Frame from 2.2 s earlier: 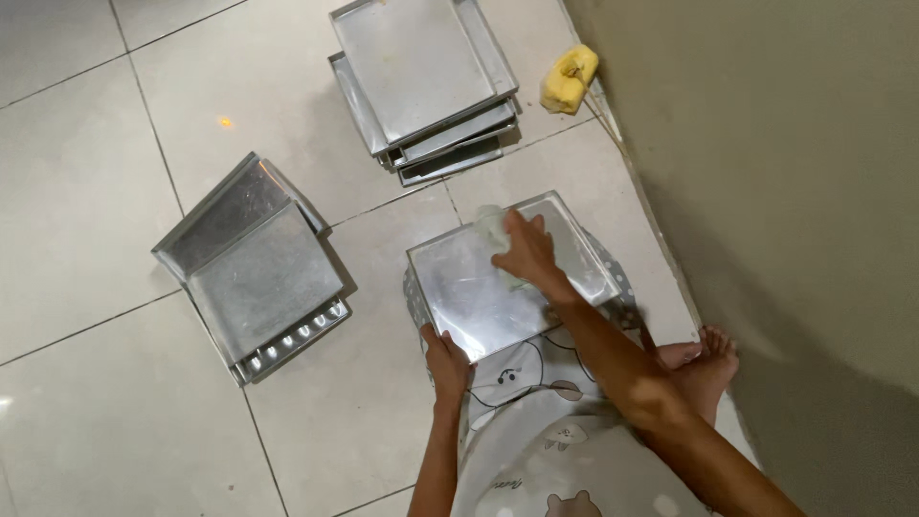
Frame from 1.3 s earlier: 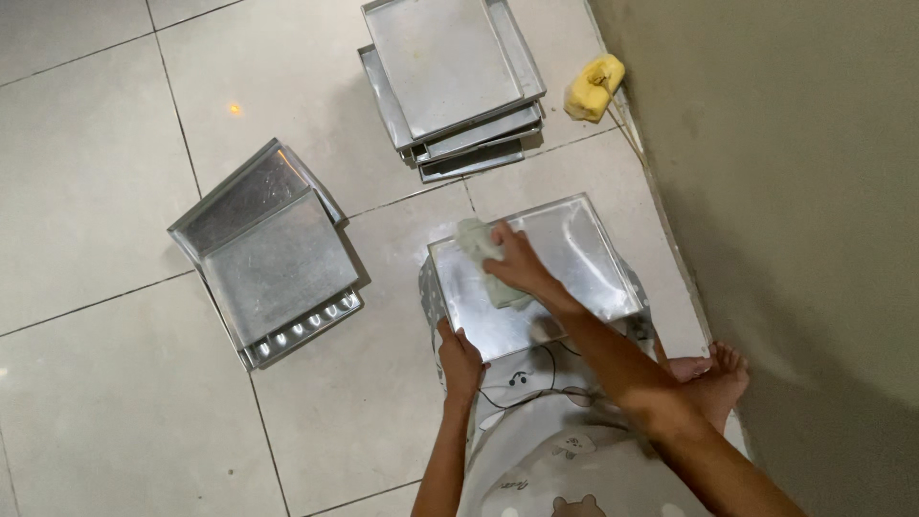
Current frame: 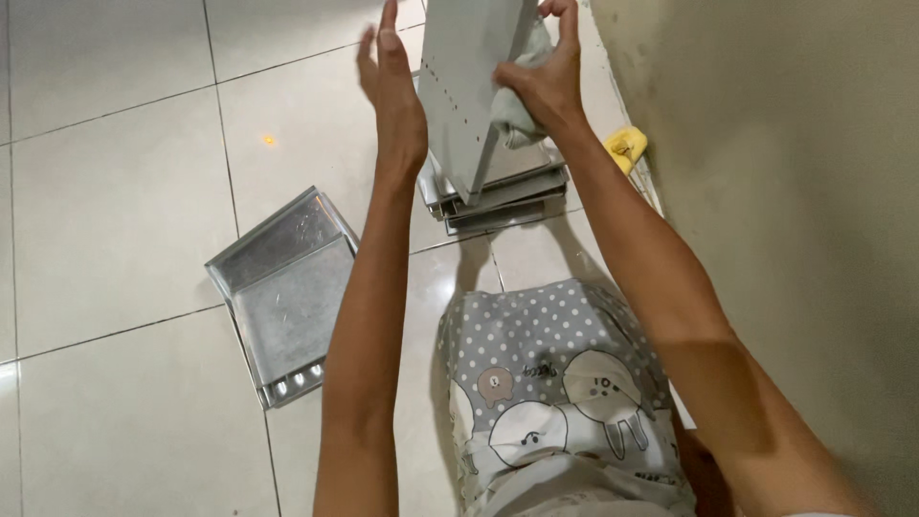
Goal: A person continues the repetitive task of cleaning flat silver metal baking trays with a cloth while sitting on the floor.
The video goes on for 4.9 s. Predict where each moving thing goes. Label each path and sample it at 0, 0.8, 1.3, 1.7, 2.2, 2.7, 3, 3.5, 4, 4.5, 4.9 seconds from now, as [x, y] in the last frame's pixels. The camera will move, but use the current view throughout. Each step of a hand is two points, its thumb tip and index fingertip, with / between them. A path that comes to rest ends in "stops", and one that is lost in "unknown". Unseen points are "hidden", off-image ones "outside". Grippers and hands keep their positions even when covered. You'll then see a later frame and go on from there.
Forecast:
flat silver metal baking tray: [474, 79] [497, 91] [534, 291] [539, 354] [541, 352] [542, 350] [541, 351] [541, 357] [535, 357] [550, 372] [555, 373]
pale green cloth: [520, 98] [527, 120] [528, 329] [515, 400] [509, 328] [573, 302] [502, 344] [577, 350] [551, 309] [555, 312] [490, 360]
left hand: [384, 43]/[388, 3] [472, 74]/[488, 75] [475, 296]/[427, 262] [465, 384]/[435, 353] [463, 372]/[439, 342] [463, 372]/[439, 344] [463, 374]/[439, 346] [466, 375]/[441, 348] [466, 377]/[441, 348] [466, 385]/[437, 364] [460, 382]/[440, 361]
right hand: [497, 73]/[542, 18] [509, 105]/[551, 58] [533, 359]/[499, 328] [513, 427]/[499, 397] [492, 347]/[494, 315] [567, 313]/[573, 285] [490, 356]/[484, 329] [572, 364]/[575, 334] [551, 320]/[552, 289] [544, 324]/[542, 298] [483, 372]/[468, 363]

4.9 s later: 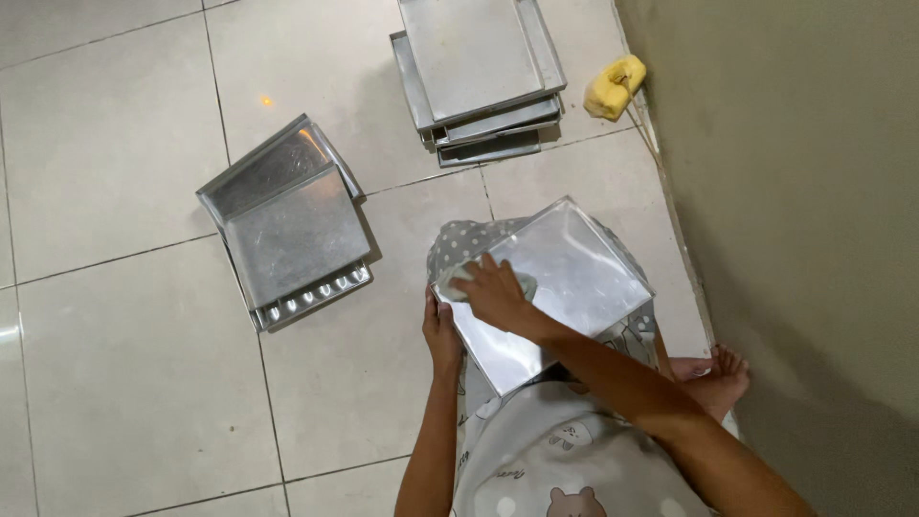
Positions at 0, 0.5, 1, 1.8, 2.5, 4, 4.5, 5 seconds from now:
flat silver metal baking tray: [540, 294] [537, 295] [536, 300] [539, 295] [518, 287] [517, 274] stops
pale green cloth: [477, 283] [474, 287] [499, 276] [513, 243] [528, 226] [469, 263] [486, 229] [493, 236]
left hand: [445, 301]/[427, 283] [426, 275]/[434, 290] [463, 281]/[453, 300] [473, 281]/[469, 301] [453, 307]/[466, 322] [449, 299]/[462, 298] [457, 290]/[469, 310] [466, 290]/[464, 315]
right hand: [469, 294]/[455, 286] [471, 302]/[452, 286] [501, 300]/[485, 275] [517, 253]/[492, 233] [530, 236]/[527, 218] [460, 278]/[455, 250] [477, 232]/[480, 203] [489, 238]/[489, 212]

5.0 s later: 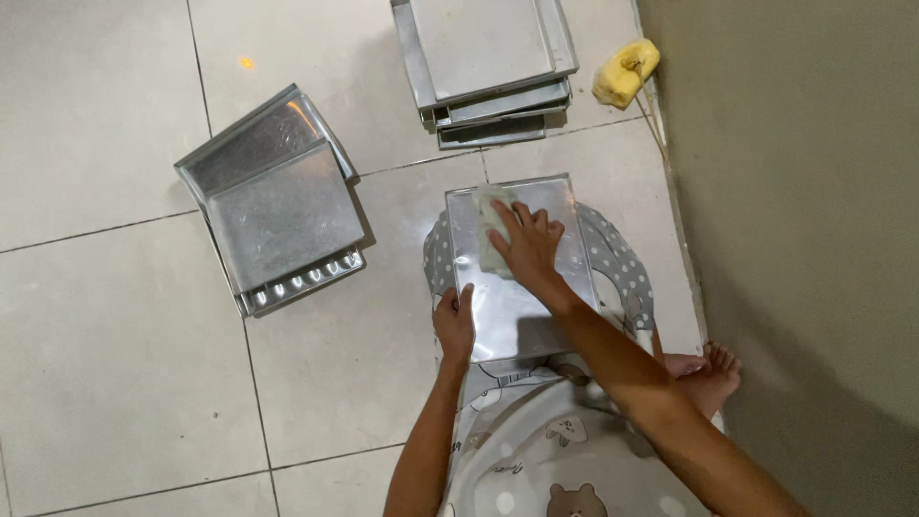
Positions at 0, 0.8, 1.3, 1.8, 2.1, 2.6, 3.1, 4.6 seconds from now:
pale green cloth: [497, 230] [531, 267] [541, 215] [543, 223] [557, 272] [540, 213] [544, 230] [546, 220]
left hand: [468, 285]/[465, 311] [477, 295]/[462, 315] [478, 291]/[463, 313] [479, 290]/[466, 311] [478, 295]/[464, 313] [478, 292]/[463, 312] [478, 291]/[463, 311] [479, 288]/[450, 273]
right hand: [493, 231]/[493, 204] [522, 267]/[527, 247] [533, 221]/[539, 196] [529, 238]/[529, 203] [538, 304]/[543, 256] [534, 236]/[543, 201] [533, 258]/[555, 226] [552, 242]/[549, 214]

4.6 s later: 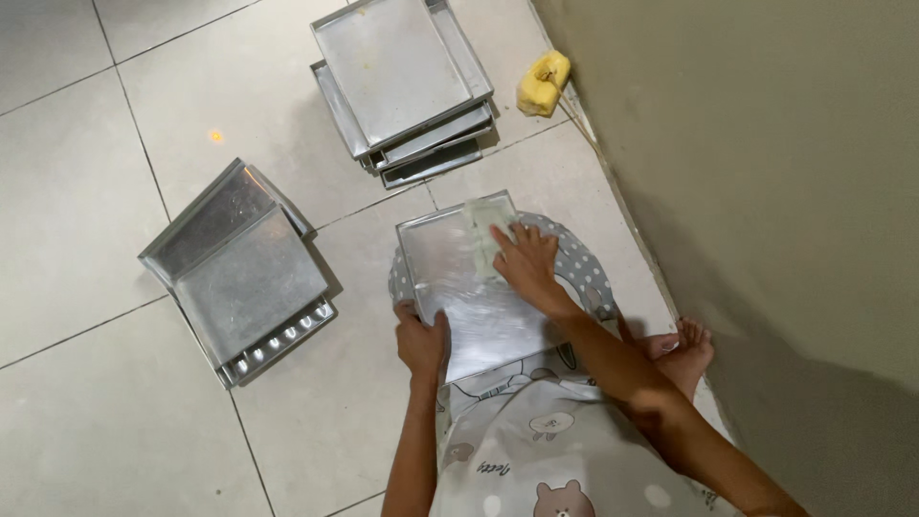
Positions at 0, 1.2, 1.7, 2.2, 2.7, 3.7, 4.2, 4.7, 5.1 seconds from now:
pale green cloth: [491, 236] [512, 243] [515, 278] [525, 323] [497, 272] [486, 311] [479, 329] [441, 277] [465, 315]
left hand: [441, 312]/[412, 304] [502, 219]/[490, 193] [510, 255]/[504, 226] [521, 315]/[515, 277] [493, 249]/[486, 222] [497, 308]/[494, 280] [489, 330]/[490, 303] [439, 270]/[436, 245] [467, 317]/[467, 288]
right hand: [500, 254]/[493, 229] [544, 285]/[541, 273] [541, 286]/[541, 268] [542, 286]/[538, 264] [541, 284]/[537, 263] stops

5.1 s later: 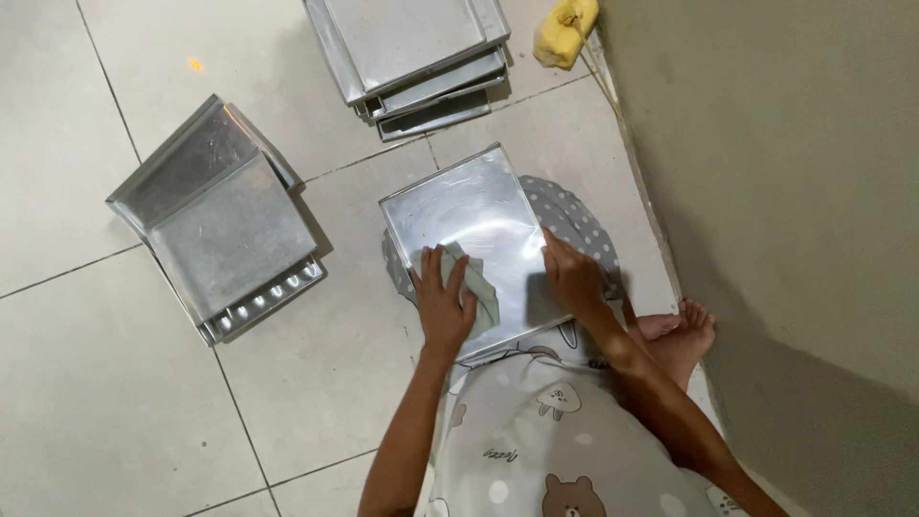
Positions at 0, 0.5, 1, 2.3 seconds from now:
pale green cloth: [462, 286] [484, 302] [489, 221] [499, 211]
left hand: [464, 288]/[467, 257] [492, 306]/[498, 275] [499, 219]/[497, 194] [506, 206]/[495, 172]

